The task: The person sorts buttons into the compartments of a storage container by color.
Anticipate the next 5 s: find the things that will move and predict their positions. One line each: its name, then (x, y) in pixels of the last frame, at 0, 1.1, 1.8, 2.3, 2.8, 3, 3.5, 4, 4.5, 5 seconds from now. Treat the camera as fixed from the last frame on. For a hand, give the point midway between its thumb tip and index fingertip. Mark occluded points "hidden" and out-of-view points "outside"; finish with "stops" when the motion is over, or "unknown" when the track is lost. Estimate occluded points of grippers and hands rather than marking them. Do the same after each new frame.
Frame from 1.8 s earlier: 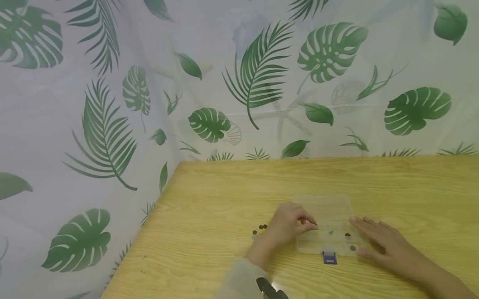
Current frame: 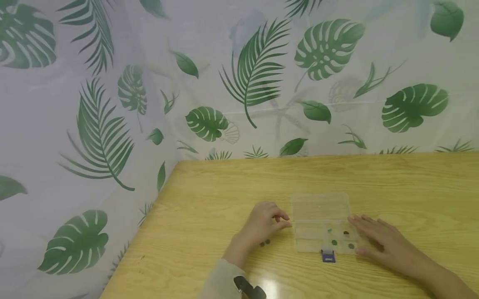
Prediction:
yellow button: hidden hidden hidden hidden (268, 222) (269, 221) (276, 216) (294, 222) (306, 224) (306, 230)
left hand: (293, 217) (274, 215) (272, 212) (273, 213) (272, 214) (273, 214) (280, 211) (295, 216) (307, 217) (298, 212)

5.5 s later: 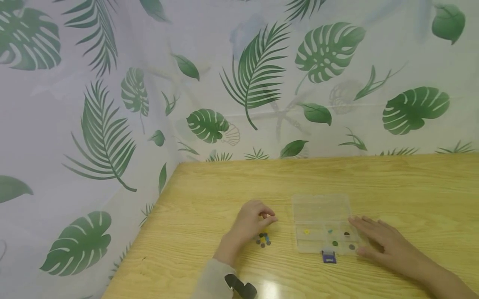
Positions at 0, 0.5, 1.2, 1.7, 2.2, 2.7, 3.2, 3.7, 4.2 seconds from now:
white button: hidden hidden hidden hidden hidden (255, 222) (259, 217) (273, 219) (295, 225)
left hand: (280, 212) (266, 218) (261, 218) (261, 218) (260, 218) (260, 217) (264, 213) (277, 214) (297, 219)

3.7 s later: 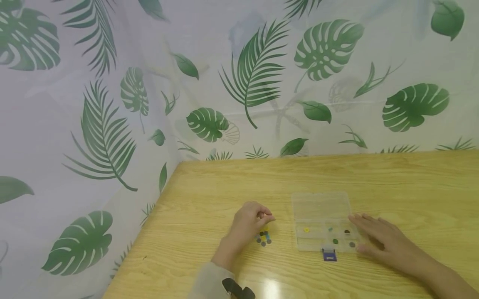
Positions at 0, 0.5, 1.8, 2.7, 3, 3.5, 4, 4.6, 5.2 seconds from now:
white button: (274, 218) (295, 223) (309, 241) stops
left hand: (277, 212) (297, 217) (298, 220) (261, 212) (260, 216) (260, 223) stops

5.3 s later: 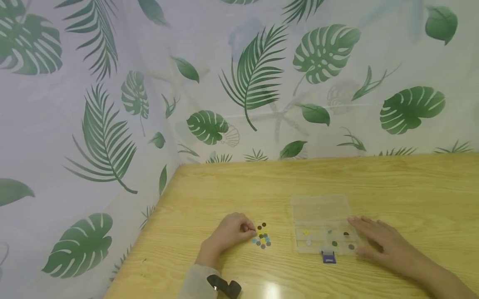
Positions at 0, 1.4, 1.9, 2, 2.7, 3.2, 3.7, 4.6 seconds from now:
dark brown button: (254, 230) (265, 218) (284, 217) (292, 218) (325, 221) (344, 226) (347, 231) (347, 233)
left hand: (262, 226) (272, 214) (288, 213) (294, 214) (325, 216) (342, 221) (346, 222) (311, 214)

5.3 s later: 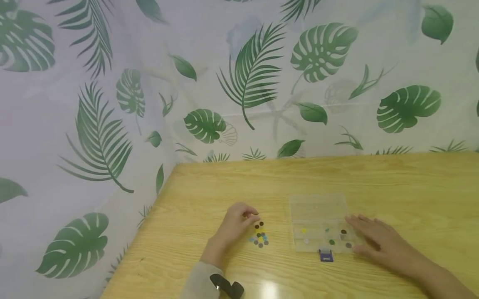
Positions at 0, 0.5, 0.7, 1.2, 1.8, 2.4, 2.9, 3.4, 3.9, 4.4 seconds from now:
dark brown button: (257, 226) (257, 226) (257, 226) (257, 225) (259, 224) (259, 225) (260, 221) (273, 217) (297, 216) (318, 218)
left hand: (265, 210) (263, 216) (264, 218) (265, 219) (265, 220) (265, 220) (266, 217) (278, 213) (300, 211) (319, 213)

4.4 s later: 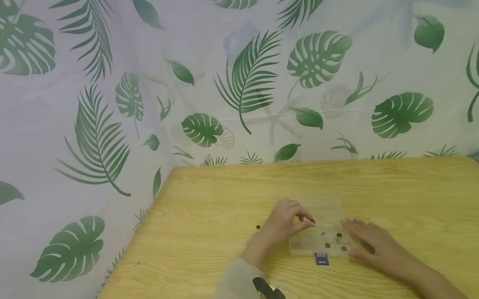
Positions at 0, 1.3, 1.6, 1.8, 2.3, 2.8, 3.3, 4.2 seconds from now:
dark brown button: (314, 222) (336, 235) stops
left hand: (314, 217) (336, 220) (325, 219) (317, 219) (300, 222) (281, 225) (263, 221) (263, 230)

